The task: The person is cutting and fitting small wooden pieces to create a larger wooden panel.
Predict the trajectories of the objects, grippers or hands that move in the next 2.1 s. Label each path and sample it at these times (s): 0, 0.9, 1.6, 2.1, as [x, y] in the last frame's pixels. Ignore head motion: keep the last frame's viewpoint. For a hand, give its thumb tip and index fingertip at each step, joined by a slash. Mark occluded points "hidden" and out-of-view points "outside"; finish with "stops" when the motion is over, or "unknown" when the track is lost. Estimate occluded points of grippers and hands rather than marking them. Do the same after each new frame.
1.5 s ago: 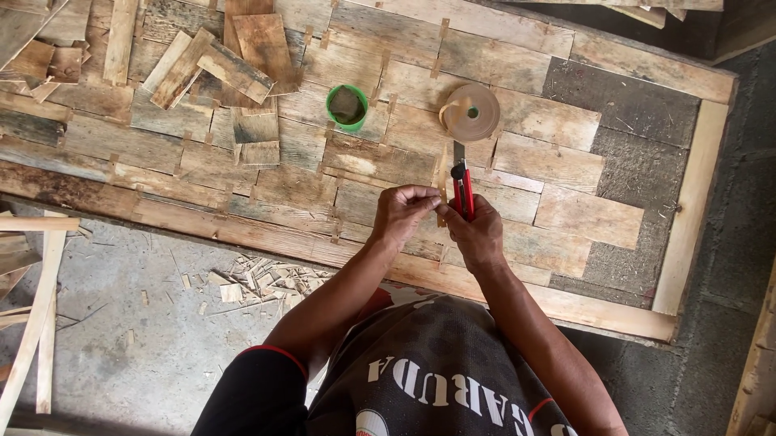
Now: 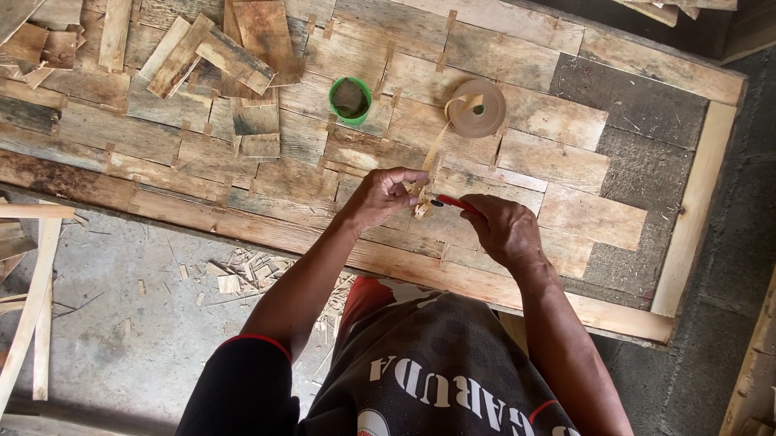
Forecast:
brown paper tape strip: [430, 163] [426, 162] [421, 163] [429, 136]
left hand: [419, 202]/[425, 178] [419, 204]/[430, 182] [417, 192]/[427, 171] [414, 176]/[418, 168]
right hand: [462, 211]/[463, 199] [460, 211]/[461, 200] [459, 212]/[466, 219] [477, 210]/[486, 216]

